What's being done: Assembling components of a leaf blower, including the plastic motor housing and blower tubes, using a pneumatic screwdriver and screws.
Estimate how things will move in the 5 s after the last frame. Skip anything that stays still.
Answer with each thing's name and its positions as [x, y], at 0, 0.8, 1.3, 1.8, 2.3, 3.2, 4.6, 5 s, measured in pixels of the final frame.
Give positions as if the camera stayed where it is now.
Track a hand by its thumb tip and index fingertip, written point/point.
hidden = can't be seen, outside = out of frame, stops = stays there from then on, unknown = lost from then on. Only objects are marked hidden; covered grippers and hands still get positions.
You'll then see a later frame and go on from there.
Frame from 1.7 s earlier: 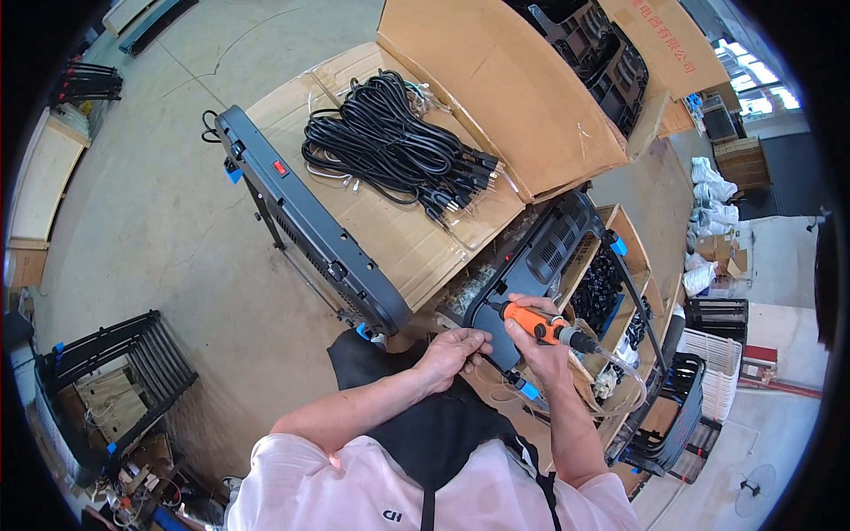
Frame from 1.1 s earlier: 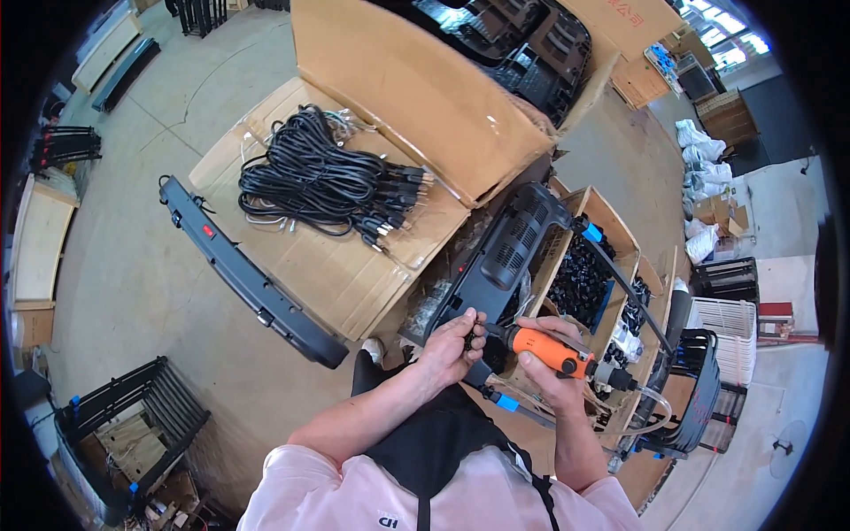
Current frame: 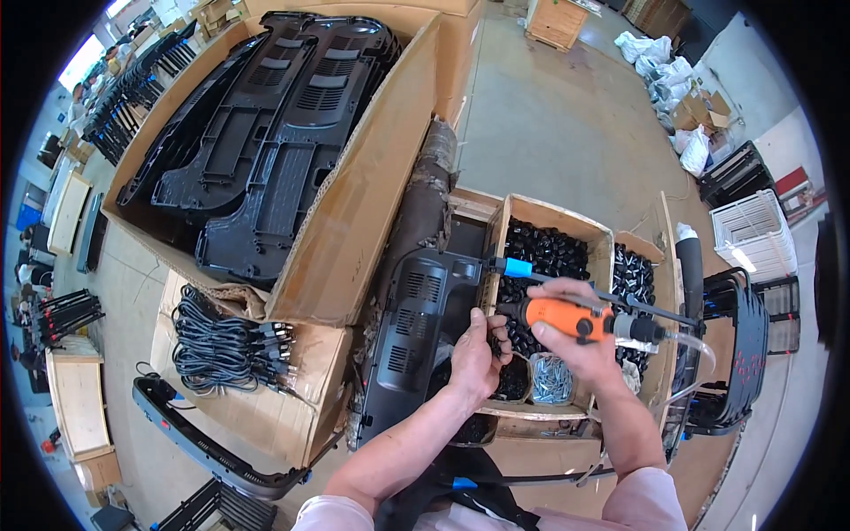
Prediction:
orange pneumatic screwdriver: [571, 319] [526, 248] [533, 248] [537, 259] [498, 224] [482, 221] [445, 237] [431, 249]
handful of black screws: [494, 342] [482, 338] [478, 316] [473, 297] [476, 320] [461, 334] [463, 369] [453, 387]
left hand: [477, 312]/[499, 325] [481, 312]/[494, 314] [469, 287]/[483, 291] [455, 269]/[470, 268] [465, 290]/[481, 294] [451, 304]/[466, 301] [449, 349]/[466, 349] [441, 367]/[458, 367]
right hand: [538, 330]/[549, 288] [498, 262]/[501, 240] [500, 264]/[504, 232] [502, 276]/[504, 238] [464, 248]/[468, 213] [450, 248]/[454, 220] [404, 275]/[401, 236] [398, 280]/[398, 259]

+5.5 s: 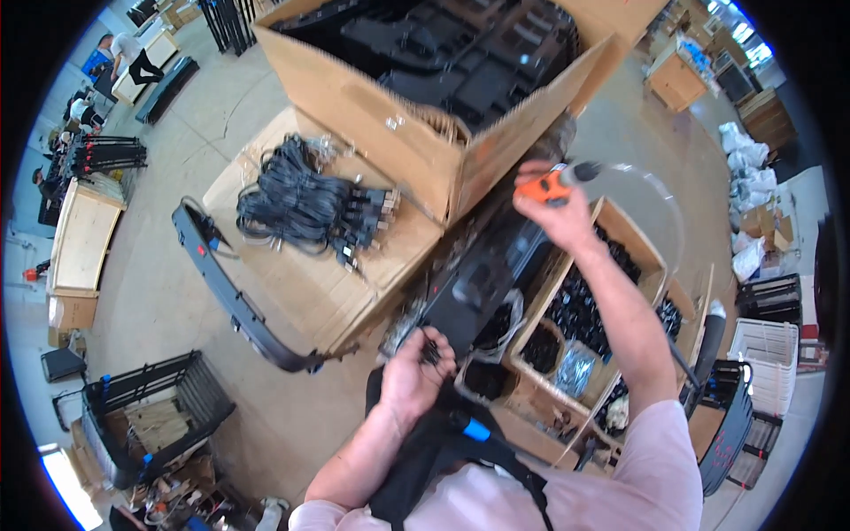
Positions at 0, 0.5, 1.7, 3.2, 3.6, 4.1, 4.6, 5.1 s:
orange pneumatic screwdriver: [549, 186] [634, 365] [635, 414] [610, 343] stops
handful of black screws: [430, 352] [401, 378] hidden hidden hidden hidden hidden hidden
small black plastic roller: hidden hidden hidden [537, 360] [533, 361] [520, 360] [475, 338] hidden
silver metal pin: hidden hidden hidden hidden [563, 358] [528, 358] hidden hidden
left hand: [415, 332]/[433, 335] [401, 357]/[414, 362] [566, 302]/[567, 284] [535, 360]/[541, 357] [530, 362]/[536, 357] [514, 359]/[522, 358] [467, 343]/[479, 350] [420, 365]/[434, 368]
right hand: [522, 200]/[529, 173] [612, 360]/[630, 331] [620, 407]/[632, 392] [563, 374]/[567, 371] [570, 359]/[563, 356] [534, 358]/[529, 354] [477, 349]/[479, 329] [433, 332]/[431, 310]

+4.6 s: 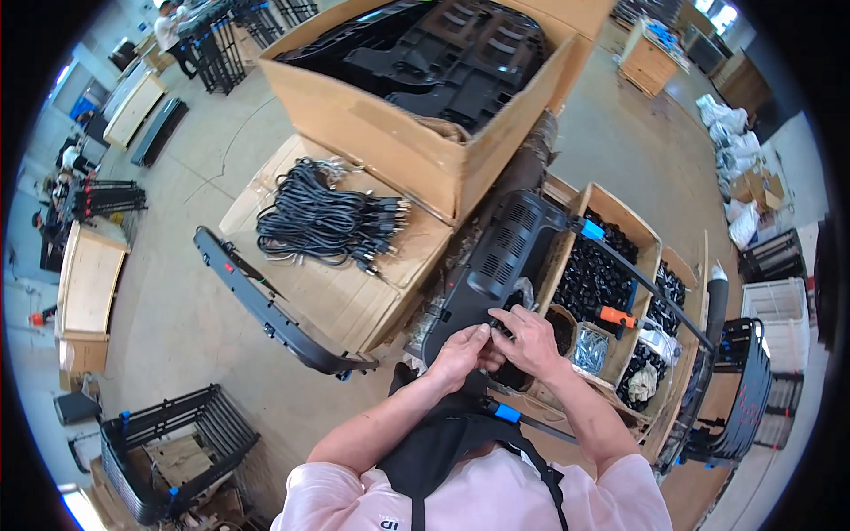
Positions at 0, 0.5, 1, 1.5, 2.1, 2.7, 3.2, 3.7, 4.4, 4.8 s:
small black plastic roller: hidden hidden [484, 328] [503, 319] hidden hidden hidden hidden hidden hidden
left hand: [487, 330]/[499, 336] [446, 355]/[459, 358] [477, 331]/[488, 327] [499, 319]/[511, 325] [479, 319]/[497, 326] [495, 337]/[509, 344] [509, 356]/[520, 361] [528, 355]/[537, 360] [542, 309]/[544, 312] [540, 305]/[552, 311]
right hand: [497, 333]/[497, 313] [454, 324]/[450, 304] [500, 302]/[497, 301] [508, 319]/[508, 310] [504, 231]/[504, 217] [531, 241]/[533, 232] [549, 333]/[549, 320] [540, 334]/[534, 320] [546, 333]/[547, 325] [558, 329]/[555, 316]

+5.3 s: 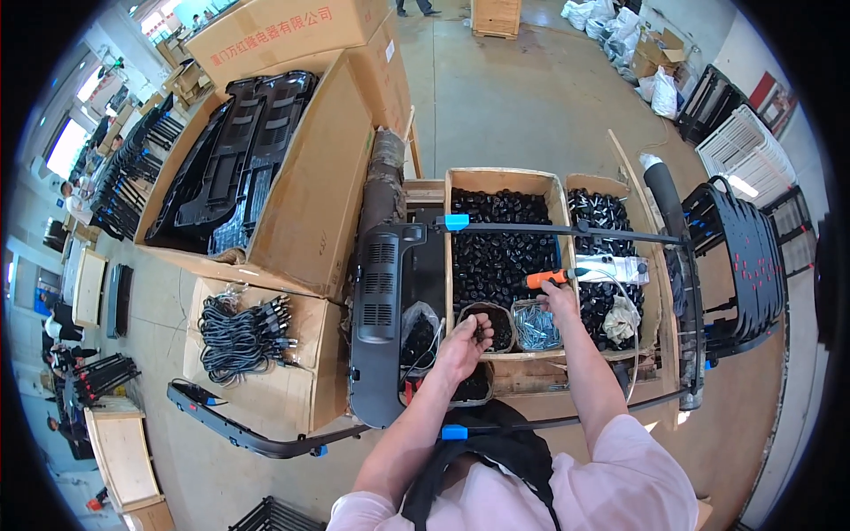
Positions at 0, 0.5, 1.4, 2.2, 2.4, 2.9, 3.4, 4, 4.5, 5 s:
orange pneumatic screwdriver: [549, 279] [521, 265] [522, 301] [447, 303] [422, 279] [387, 243] [381, 242] [365, 226] [361, 234] [381, 265]
handful of black screws: [479, 333] [472, 367] [448, 334] [417, 325] [416, 322] [423, 341] [419, 341] [413, 331] [401, 301] [392, 298]
left hand: [470, 317]/[483, 317] [471, 349]/[484, 350] [440, 312]/[452, 310] [405, 300]/[420, 301] [399, 305]/[417, 302] [413, 321]/[427, 319] [409, 319]/[423, 323] [402, 309]/[415, 309] [384, 287]/[394, 281] [374, 284]/[384, 279]
right hand: [541, 284]/[545, 282] [507, 272]/[522, 260] [502, 304]/[510, 274] [432, 315]/[438, 276] [408, 289]/[417, 255] [374, 254]/[380, 226] [369, 255]/[375, 227] [357, 245]/[361, 223] [353, 254]/[356, 230] [371, 279]/[375, 245]

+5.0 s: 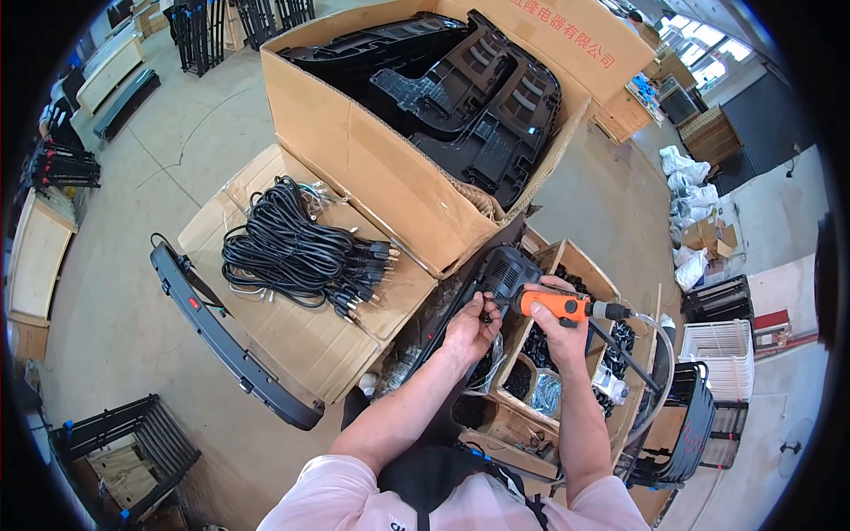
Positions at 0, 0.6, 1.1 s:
orange pneumatic screwdriver: [555, 305] [539, 288] [536, 283]
handful of black screws: [485, 316] [496, 352] hidden
left hand: [475, 293]/[488, 295] [492, 330]/[504, 334] [489, 360]/[496, 365]
right hand: [535, 307]/[546, 281] [517, 290]/[529, 267] [511, 284]/[521, 263]

